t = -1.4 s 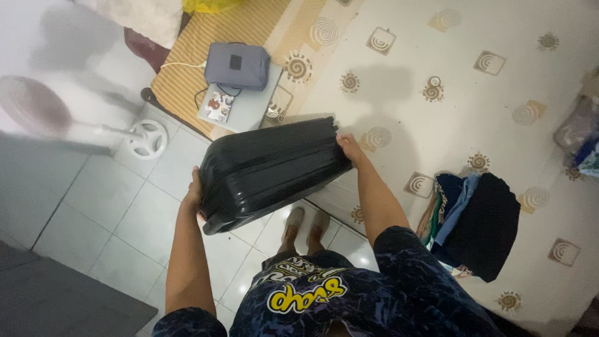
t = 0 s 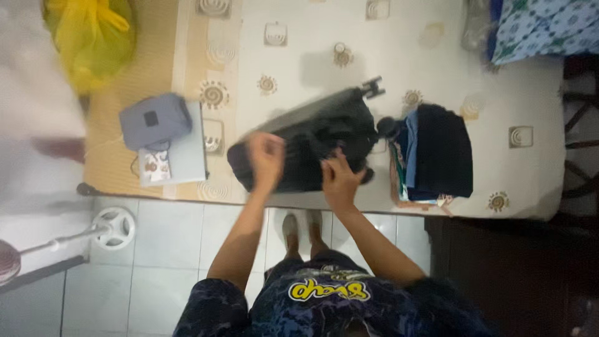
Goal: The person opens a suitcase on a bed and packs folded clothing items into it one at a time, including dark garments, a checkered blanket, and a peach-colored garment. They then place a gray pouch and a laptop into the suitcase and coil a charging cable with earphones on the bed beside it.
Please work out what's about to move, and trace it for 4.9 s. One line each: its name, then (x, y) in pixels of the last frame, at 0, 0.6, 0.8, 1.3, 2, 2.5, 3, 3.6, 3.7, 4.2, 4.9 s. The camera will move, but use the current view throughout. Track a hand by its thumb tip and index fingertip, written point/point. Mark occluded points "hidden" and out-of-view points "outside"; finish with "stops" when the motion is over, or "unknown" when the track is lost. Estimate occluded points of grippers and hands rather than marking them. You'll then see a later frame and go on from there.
black hard-shell suitcase: (304, 145) (286, 139) (284, 137) (277, 135) (235, 176) (261, 189) (312, 110) (306, 117) (305, 116) (299, 104) (287, 106)
left hand: (280, 142)/(275, 145) (269, 167)/(264, 164) (262, 165)/(260, 160) (216, 176)/(217, 169) (133, 183)/(166, 189) (227, 172)/(213, 187) (271, 109)/(239, 107) (300, 178)/(300, 139) (291, 168)/(299, 140) (278, 130)/(278, 102) (279, 126)/(266, 97)
right hand: (325, 165)/(326, 164) (282, 150)/(288, 139) (279, 151)/(282, 148) (325, 104)/(330, 105) (287, 137)/(286, 141) (306, 158)/(292, 168) (354, 131)/(343, 129) (310, 158)/(314, 165) (307, 151)/(312, 159) (285, 119)/(292, 122) (354, 64)/(361, 65)

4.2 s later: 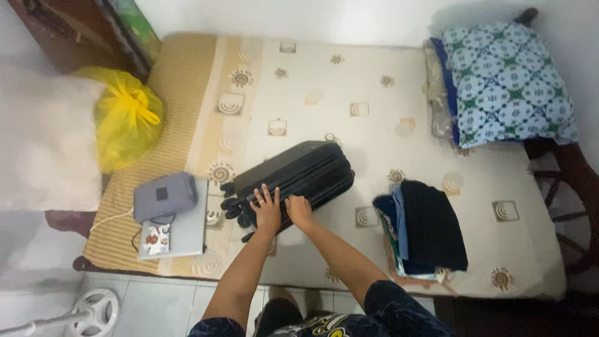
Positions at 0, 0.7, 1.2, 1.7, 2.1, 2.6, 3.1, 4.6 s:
black hard-shell suitcase: (295, 184) (285, 186) (293, 195) (296, 204) (296, 215) (296, 218) (297, 203) (297, 196)
left hand: (276, 207)/(277, 183) (277, 203)/(267, 179) (281, 213)/(267, 181) (279, 232)/(274, 193) (284, 259)/(281, 218) (284, 268)/(279, 224) (241, 184)/(243, 154) (272, 216)/(270, 204)
right hand: (282, 196)/(288, 200) (341, 152)/(347, 153) (346, 162)/(354, 171) (349, 172)/(351, 174) (347, 182)/(350, 180) (333, 169)/(335, 168) (326, 148)/(327, 149) (333, 225)/(328, 215)

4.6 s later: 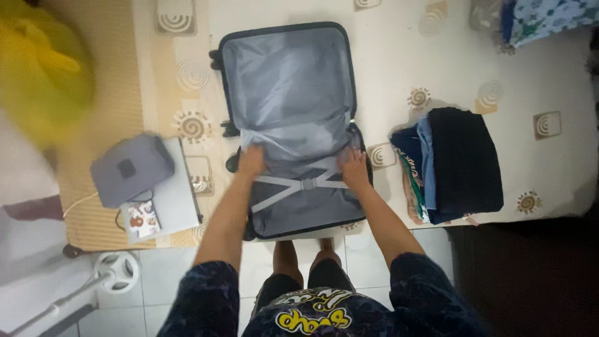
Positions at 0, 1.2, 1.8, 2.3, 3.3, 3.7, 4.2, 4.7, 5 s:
black hard-shell suitcase: (295, 134) (297, 132) (297, 136) (296, 140) (294, 151) (295, 152) (296, 148) (293, 144) (293, 140)
left hand: (268, 163)/(263, 148) (240, 66)/(212, 40) (271, 148)/(264, 131) (278, 150)/(264, 140) (236, 118)/(241, 116) (229, 116)/(228, 114) (249, 194)/(251, 190) (264, 198)/(264, 191) (323, 179)/(321, 179)
right hand: (343, 164)/(335, 153) (341, 69)/(344, 50) (299, 122)/(306, 115) (310, 122)/(321, 112) (338, 112)/(335, 109) (345, 106)/(343, 99) (358, 176)/(350, 173) (381, 173)/(374, 165) (438, 175)/(465, 156)

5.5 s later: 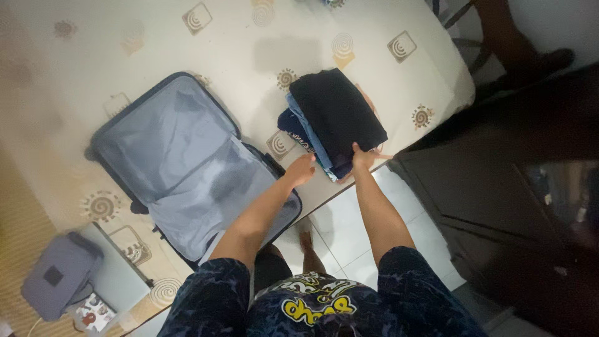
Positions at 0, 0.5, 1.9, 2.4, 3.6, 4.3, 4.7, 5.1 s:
folded black garment and blue jeans: (337, 117) (338, 115) (342, 113) (336, 111) (170, 132) (173, 136) stops
folded navy printed shirt: (294, 128) (294, 128) (294, 128) (294, 128) (294, 128) (331, 121) (336, 124) (337, 124)
left hand: (320, 165)/(319, 152) (324, 160)/(327, 157) (343, 148)/(337, 149) (326, 126)/(346, 129) (134, 158)/(130, 157) (284, 142)/(277, 126) (341, 161)/(335, 142) (343, 160)/(337, 150)
right hand: (353, 131)/(391, 141) (351, 127)/(353, 128) (349, 124)/(357, 128) (346, 135)/(344, 125) (198, 114)/(196, 90) (348, 122)/(380, 122) (359, 130)/(361, 132) (352, 134)/(349, 131)

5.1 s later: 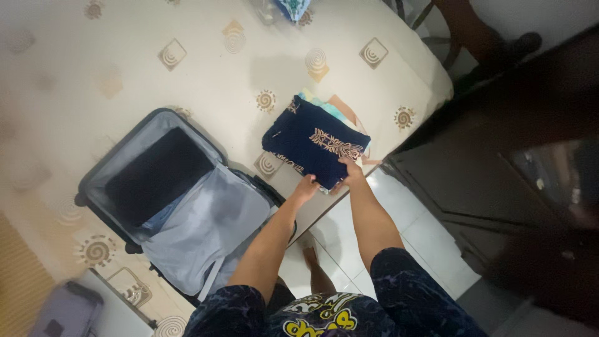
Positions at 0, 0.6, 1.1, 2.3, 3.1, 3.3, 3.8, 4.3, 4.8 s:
folded navy printed shirt: (315, 142) (308, 126) (224, 118) (140, 175) (155, 179) stops
blue and cream checkered blanket: (332, 110) (332, 110) (332, 110) (332, 110) (318, 141) (317, 142) (317, 141) (319, 139) (319, 136)
left hand: (327, 176)/(321, 167) (319, 169)/(330, 175) (221, 143)/(232, 128) (163, 179)/(140, 170) (316, 179)/(302, 160) (312, 187)/(296, 168) (308, 204)/(296, 188) (301, 205)/(290, 193) (290, 198)/(276, 187)
right hand: (332, 150)/(329, 147) (321, 118)/(323, 115) (249, 118)/(240, 111) (266, 129)/(278, 114) (326, 159)/(351, 166) (327, 159)/(358, 170) (327, 152)/(326, 151) (328, 156)/(342, 166) (324, 154)/(320, 166)

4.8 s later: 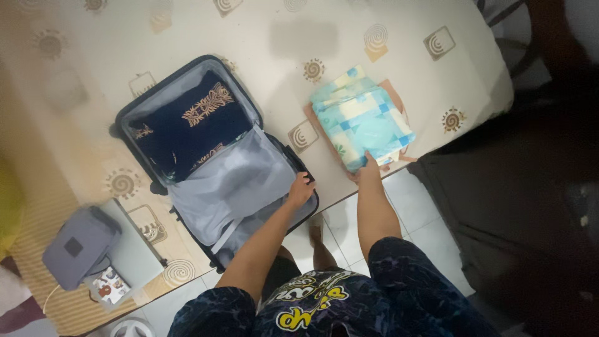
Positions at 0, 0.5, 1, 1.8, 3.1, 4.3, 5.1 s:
black hard-shell suitcase: (217, 159) (217, 159) (217, 159) (217, 159) (217, 159) (217, 159) (206, 164)
blue and cream checkered blanket: (361, 120) (359, 93) (132, 82) (146, 119) (136, 119) (141, 136) (141, 136)
left hand: (320, 176)/(308, 163) (300, 155)/(298, 155) (106, 124)/(129, 109) (185, 155)/(182, 160) (175, 134)/(145, 130) (215, 215)/(214, 225) (113, 167)/(131, 151)
right hand: (366, 140)/(357, 151) (356, 81)/(360, 76) (196, 76)/(196, 67) (197, 126)/(208, 103) (156, 105)/(179, 86) (270, 175)/(278, 169) (232, 88)/(224, 91)

